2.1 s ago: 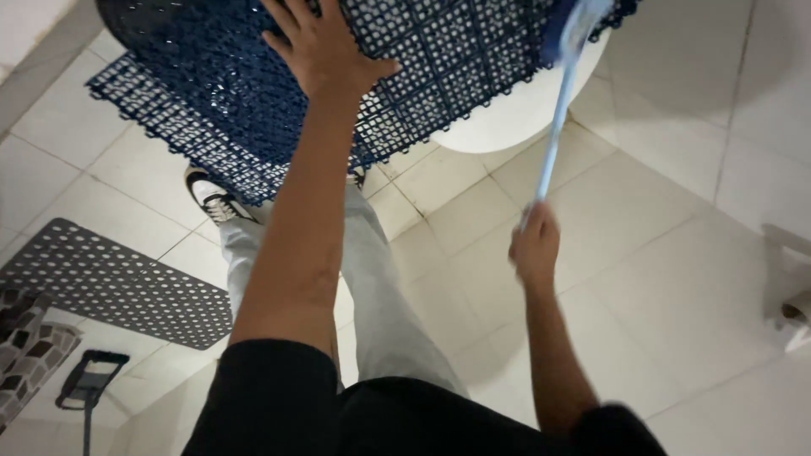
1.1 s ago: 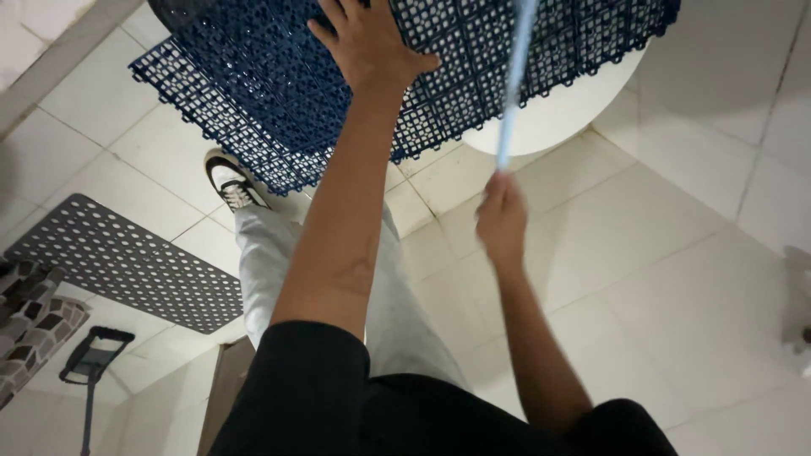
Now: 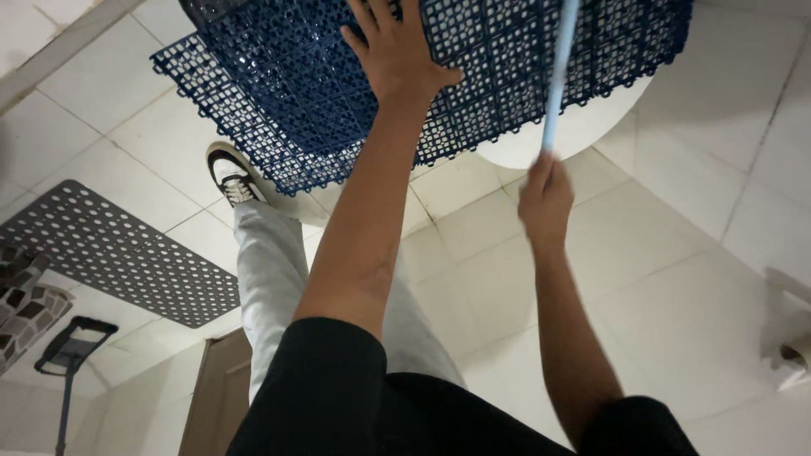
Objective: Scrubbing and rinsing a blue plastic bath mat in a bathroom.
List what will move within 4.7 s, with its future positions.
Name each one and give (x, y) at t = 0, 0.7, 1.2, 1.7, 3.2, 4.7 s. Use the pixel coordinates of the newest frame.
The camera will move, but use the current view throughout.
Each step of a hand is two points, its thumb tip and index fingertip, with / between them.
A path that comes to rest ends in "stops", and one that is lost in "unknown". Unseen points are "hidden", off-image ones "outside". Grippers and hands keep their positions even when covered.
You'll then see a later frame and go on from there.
light blue long-handled scrub brush: (560, 66) (503, 184) (480, 73) (571, 85) (525, 162) (580, 103)
dark blue plastic lattice bath mat: (418, 70) (420, 71) (418, 76) (415, 80) (408, 85) (417, 83)
left hand: (454, 71)/outside (431, 37)/outside (414, 20)/outside (409, 15)/outside (384, 70)/outside (449, 83)/outside
right hand: (541, 160)/(529, 181) (506, 277)/(503, 295) (491, 167)/(491, 188) (551, 177)/(536, 197) (509, 259)/(496, 285) (550, 190)/(531, 214)

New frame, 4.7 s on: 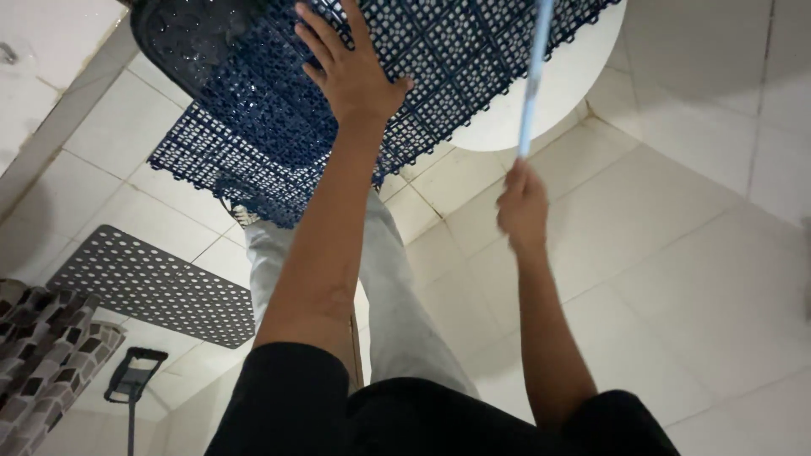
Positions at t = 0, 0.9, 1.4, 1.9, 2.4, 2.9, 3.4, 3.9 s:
light blue long-handled scrub brush: (535, 70) (495, 166) (535, 86) (568, 97) (493, 129) (465, 169) (473, 175) (470, 120)
dark blue plastic lattice bath mat: (374, 79) (363, 84) (373, 77) (378, 81) (374, 82) (376, 90) (364, 98) (369, 97)
left hand: (408, 74)/outside (422, 92)/(391, 7) (427, 87)/outside (418, 82)/outside (419, 83)/outside (416, 81)/(393, 8) (416, 84)/(399, 36) (421, 86)/(399, 32)
right hand: (520, 162)/(507, 189) (493, 261)/(481, 283) (526, 177)/(512, 203) (549, 190)/(532, 213) (497, 227)/(493, 240) (475, 258)/(473, 272) (489, 265)/(488, 281) (483, 212)/(480, 234)

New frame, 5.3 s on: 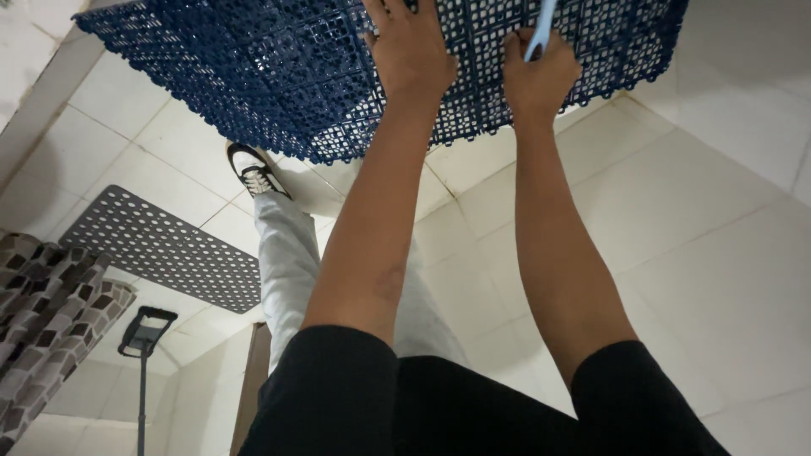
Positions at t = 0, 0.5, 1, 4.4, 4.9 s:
light blue long-handled scrub brush: (544, 23) (536, 25) (509, 36) (533, 45) (538, 81)
right hand: (511, 35)/(522, 35) (520, 34)/(529, 39) (476, 64)/(491, 59) outside (532, 153)/(531, 165)

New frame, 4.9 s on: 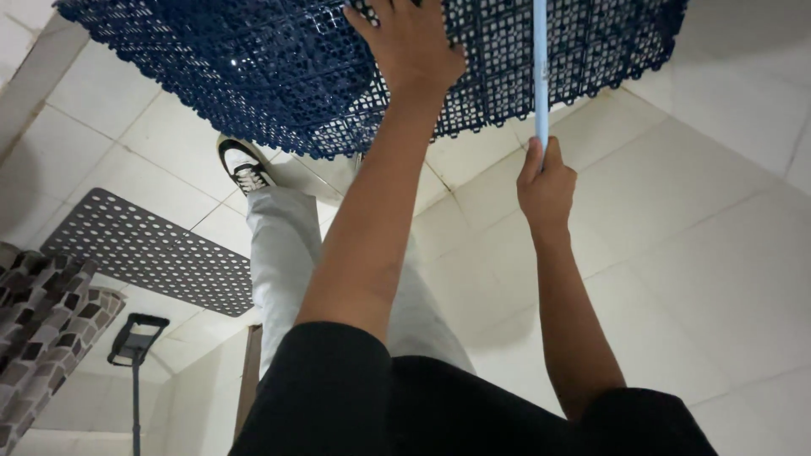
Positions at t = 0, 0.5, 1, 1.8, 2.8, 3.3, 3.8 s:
light blue long-handled scrub brush: (541, 66) (507, 109) (491, 87) (528, 135) (483, 94) (478, 103) (479, 89)
dark blue plastic lattice bath mat: (387, 61) hidden hidden (363, 59) hidden hidden hidden
right hand: (536, 140)/(534, 152) (516, 214)/(514, 194) (488, 170)/(498, 144) (505, 227)/(523, 202) (472, 186)/(490, 156) (488, 206)/(500, 179) (492, 198)/(501, 170)

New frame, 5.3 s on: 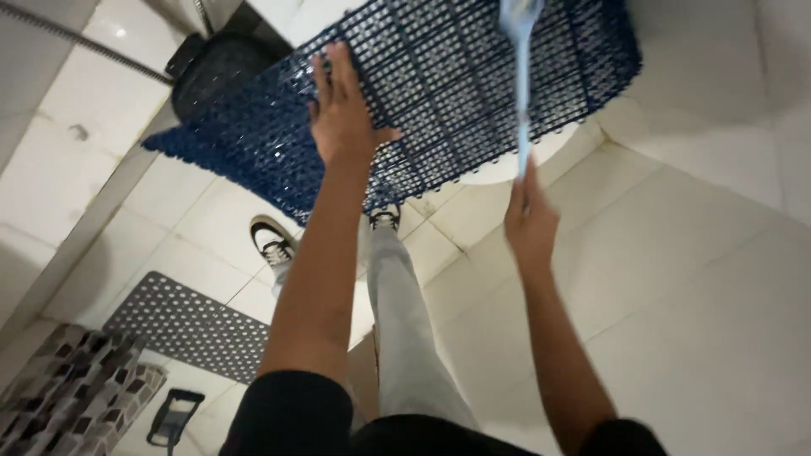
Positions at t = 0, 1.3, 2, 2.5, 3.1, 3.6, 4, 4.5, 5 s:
light blue long-handled scrub brush: (523, 86) (454, 203) (447, 206) (435, 203) (430, 197) (489, 134) (494, 129) (473, 150) (460, 120)
dark blue plastic lattice bath mat: (405, 95) (376, 121) (377, 128) (366, 125) (366, 123) (372, 120) (386, 126) (384, 127) (386, 133)
left hand: (396, 132)/(338, 41) (401, 117)/(363, 51) (411, 119)/(355, 43) (411, 120)/(356, 45) (410, 118)/(356, 48) (406, 115)/(359, 54) (403, 119)/(368, 69) (401, 118)/(362, 74) (402, 117)/(371, 89)
right hand: (521, 184)/(534, 163) (413, 290)/(444, 263) (382, 272)/(414, 256) (381, 275)/(413, 257) (386, 270)/(418, 247) (455, 211)/(485, 186) (476, 203)/(500, 174) (481, 241)/(497, 206) (466, 177)/(477, 140)

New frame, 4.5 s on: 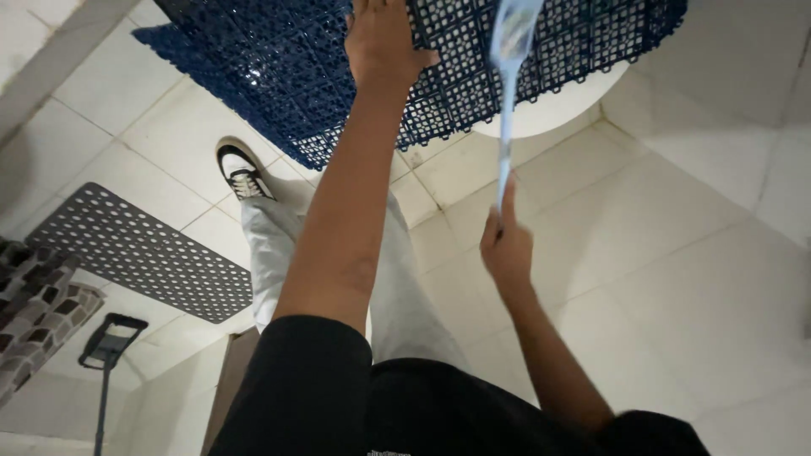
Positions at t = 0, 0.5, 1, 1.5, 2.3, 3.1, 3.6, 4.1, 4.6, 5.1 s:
light blue long-handled scrub brush: (508, 108) (508, 69) (480, 66) (594, 62) (537, 41) (486, 121) (540, 123) (517, 145) (583, 99) (588, 9)
dark blue plastic lattice bath mat: (412, 61) (411, 68) (403, 70) (406, 66) (408, 59) (393, 64) (391, 66) (400, 50) (428, 45) (460, 18)
left hand: (433, 53)/outside (433, 53)/(405, 10) (431, 57)/(402, 16) (432, 58)/outside (429, 58)/outside (428, 54)/(397, 2) (428, 55)/(391, 6) (434, 49)/outside (440, 57)/outside (442, 65)/outside
right hand: (495, 208)/(521, 174) (498, 136)/(522, 96) (491, 145)/(502, 102) (568, 119)/(597, 85) (517, 91)/(553, 48) (474, 227)/(496, 193) (515, 200)/(544, 173) (482, 242)/(515, 215) (519, 190)/(563, 163) (529, 99)/(580, 58)

